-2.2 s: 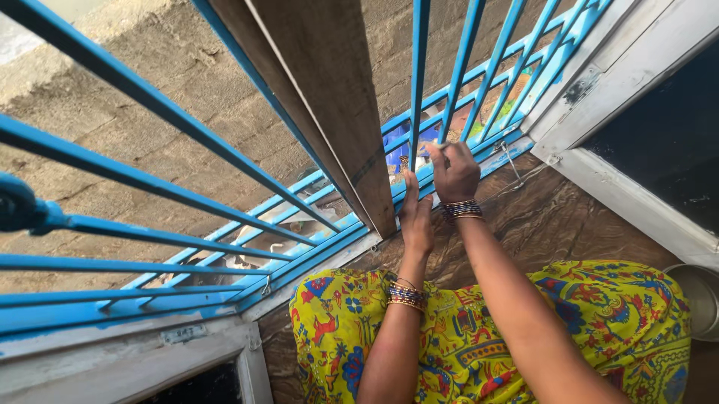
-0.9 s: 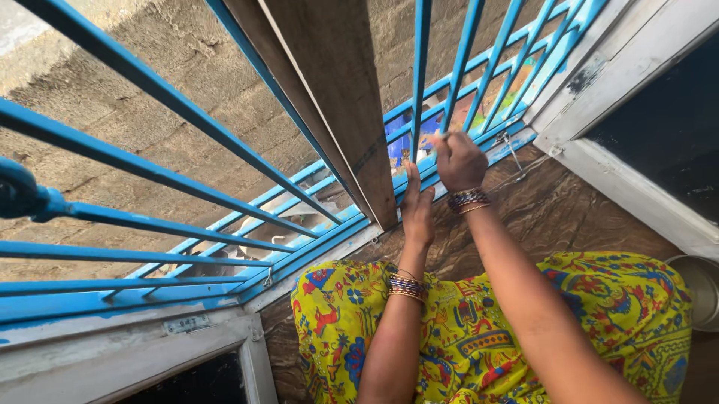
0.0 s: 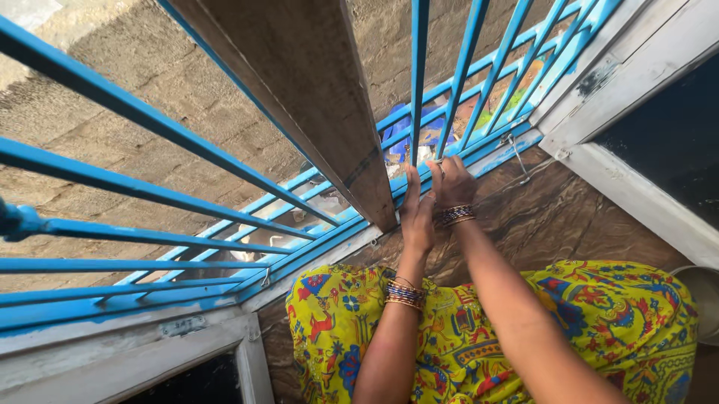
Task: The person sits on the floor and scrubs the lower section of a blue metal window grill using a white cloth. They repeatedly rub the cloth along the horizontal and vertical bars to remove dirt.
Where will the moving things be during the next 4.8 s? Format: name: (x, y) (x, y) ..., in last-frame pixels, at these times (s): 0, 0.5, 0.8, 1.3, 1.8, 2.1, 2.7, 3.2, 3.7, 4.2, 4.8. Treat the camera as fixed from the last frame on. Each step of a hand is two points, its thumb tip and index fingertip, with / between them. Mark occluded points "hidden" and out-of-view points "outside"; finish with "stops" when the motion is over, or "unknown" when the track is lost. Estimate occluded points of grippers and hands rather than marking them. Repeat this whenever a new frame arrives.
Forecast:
small off-white cloth: (436, 166) (459, 164) (442, 161) (458, 179) (453, 198) (453, 202) (470, 193) (494, 193) (479, 203) (459, 199) (448, 158)
left hand: (428, 195)/(411, 168) (430, 194)/(411, 167) (429, 193)/(411, 168) (438, 193)/(414, 167) (445, 190)/(438, 186) (442, 189)/(437, 190) (455, 190)/(445, 184) (472, 202)/(468, 192) (462, 193)/(462, 191) (436, 183)/(431, 178) (449, 185)/(409, 151)
right hand: (430, 161)/(440, 166) (449, 160)/(457, 171) (440, 153)/(447, 147) (472, 160)/(452, 155) (454, 196)/(450, 175) (458, 198)/(458, 190) (486, 172)/(482, 172) (520, 173)/(514, 149) (499, 178)/(515, 169) (468, 176)/(469, 178) (480, 138)/(463, 130)

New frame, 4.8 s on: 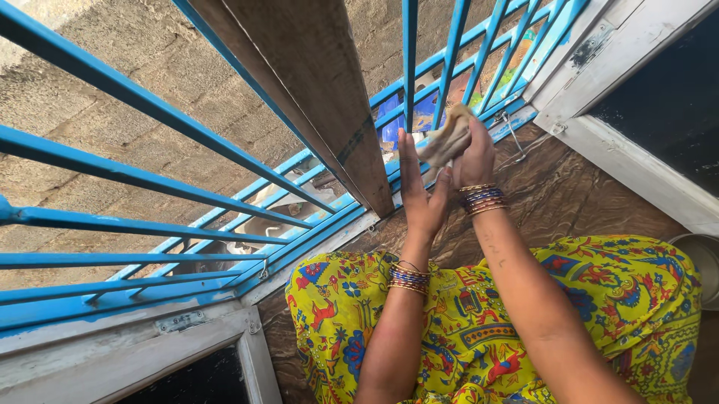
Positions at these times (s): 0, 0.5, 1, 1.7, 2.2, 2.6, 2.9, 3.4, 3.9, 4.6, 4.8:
small off-white cloth: (447, 141) (435, 138) (429, 145) (433, 148) (433, 138) (428, 126) (430, 125) (426, 148) (431, 151) (444, 180) (441, 175)
left hand: (448, 168)/(407, 134) (443, 169)/(421, 136) (441, 174)/(424, 136) (435, 176)/(406, 136) (435, 177)/(419, 137) (436, 178)/(408, 134) (432, 177)/(402, 133) (431, 173)/(406, 132) (435, 180)/(409, 139) (420, 183)/(401, 156) (418, 185)/(403, 157)
right hand: (480, 119)/(462, 112) (446, 125)/(449, 107) (430, 123)/(437, 120) (436, 142)/(440, 140) (431, 129)/(440, 127) (436, 115)/(441, 114) (436, 110)/(441, 113) (429, 140)/(435, 140) (434, 145)/(443, 146) (449, 176)/(451, 171) (447, 168)/(446, 155)

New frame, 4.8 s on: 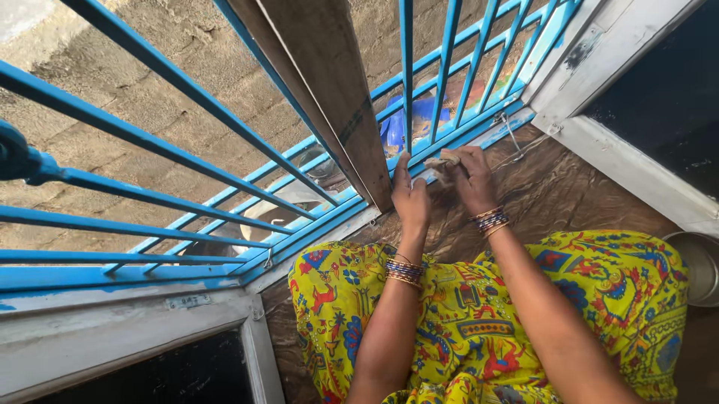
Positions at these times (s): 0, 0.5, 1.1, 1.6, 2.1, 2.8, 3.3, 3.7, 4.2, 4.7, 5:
small off-white cloth: (443, 169) (407, 143) (413, 145) (405, 135) (409, 139) (414, 155) (411, 128) (417, 137) (406, 144) (426, 183) (453, 140)
right hand: (448, 162)/(447, 150) (410, 126)/(421, 121) (401, 142)/(417, 139) (407, 126)/(419, 113) (404, 132)/(415, 130) (407, 158)/(411, 151) (402, 132)/(413, 127) (409, 140)/(416, 135) (399, 144)/(411, 134) (430, 180)/(436, 177) (456, 133)/(468, 124)

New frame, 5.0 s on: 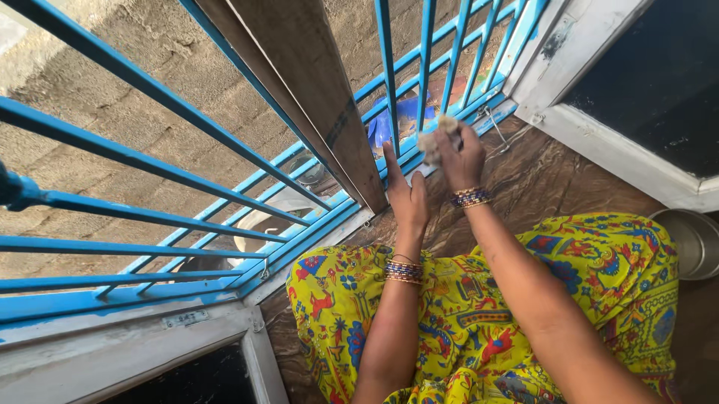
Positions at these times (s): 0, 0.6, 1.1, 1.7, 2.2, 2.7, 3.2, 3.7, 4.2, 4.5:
small off-white cloth: (435, 139) (416, 131) (410, 121) (416, 111) (416, 118) (417, 147) (459, 140) (440, 104) (441, 96) (440, 114)
left hand: (417, 174)/(385, 144) (419, 169)/(392, 132) (419, 173)/(392, 135) (416, 173)/(394, 137) (418, 174)/(395, 136) (415, 175)/(396, 138) (434, 175)/(390, 138) (457, 153)/(424, 108) (452, 159)/(430, 111) (447, 159)/(423, 116)
right hand: (437, 133)/(448, 123) (419, 129)/(425, 123) (417, 105)/(427, 102) (420, 99)/(429, 94) (415, 108)/(427, 108) (412, 140)/(424, 135) (459, 123)/(466, 115) (441, 92)/(453, 83) (446, 79)/(459, 74) (442, 95)/(451, 96)

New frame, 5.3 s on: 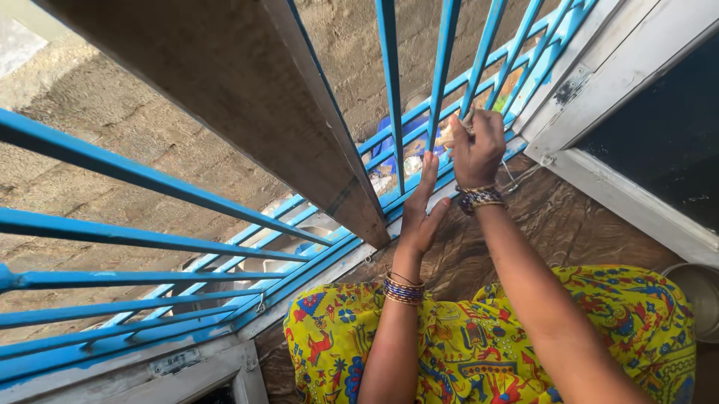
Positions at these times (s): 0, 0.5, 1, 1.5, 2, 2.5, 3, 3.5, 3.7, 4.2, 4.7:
small off-white cloth: (454, 131) (452, 137) (446, 160) (454, 134) (449, 162) (448, 154) (452, 147) (460, 178) (447, 160) (450, 178) (443, 189)
left hand: (448, 200)/(434, 157) (446, 196)/(430, 151) (449, 199)/(434, 155) (453, 196)/(439, 153) (452, 196)/(438, 155) (451, 198)/(437, 155) (454, 201)/(441, 158) (451, 199)/(437, 156) (452, 200)/(439, 157) (437, 189)/(438, 156) (440, 193)/(437, 158)
right hand: (455, 125)/(464, 119) (449, 122)/(455, 123) (445, 147)/(450, 145) (455, 116)/(459, 115) (445, 141)/(453, 145) (444, 152)/(450, 151) (449, 143)/(455, 144) (452, 177)/(460, 167) (439, 168)/(441, 155) (448, 175)/(443, 159) (437, 187)/(436, 175)

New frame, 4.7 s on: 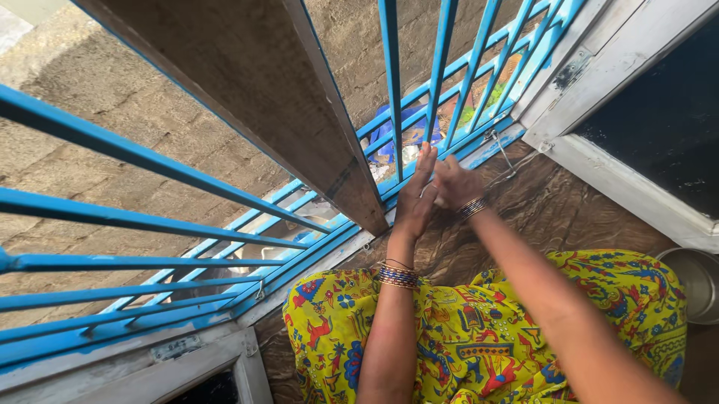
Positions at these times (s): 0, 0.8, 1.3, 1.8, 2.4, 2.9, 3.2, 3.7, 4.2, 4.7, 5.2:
small off-white cloth: (440, 180) (465, 163) (471, 156) (442, 188) (453, 183) (459, 196) (459, 141) (454, 129) (458, 119) (455, 127) (462, 124)
left hand: (438, 182)/(434, 148) (450, 192)/(438, 152) (448, 189)/(437, 148) (447, 190)/(436, 151) (444, 193)/(435, 153) (443, 191)/(436, 154) (443, 191)/(438, 154) (443, 188)/(438, 152) (433, 180)/(421, 143) (443, 182)/(432, 143) (443, 183)/(435, 143)
right hand: (435, 178)/(434, 166) (473, 145)/(466, 135) (470, 147)/(462, 127) (448, 179)/(442, 167) (448, 169)/(439, 143) (461, 169)/(463, 159) (466, 140)/(473, 121) (451, 122)/(463, 118) (461, 104)/(473, 109) (460, 112)/(470, 107) (464, 109)/(475, 103)

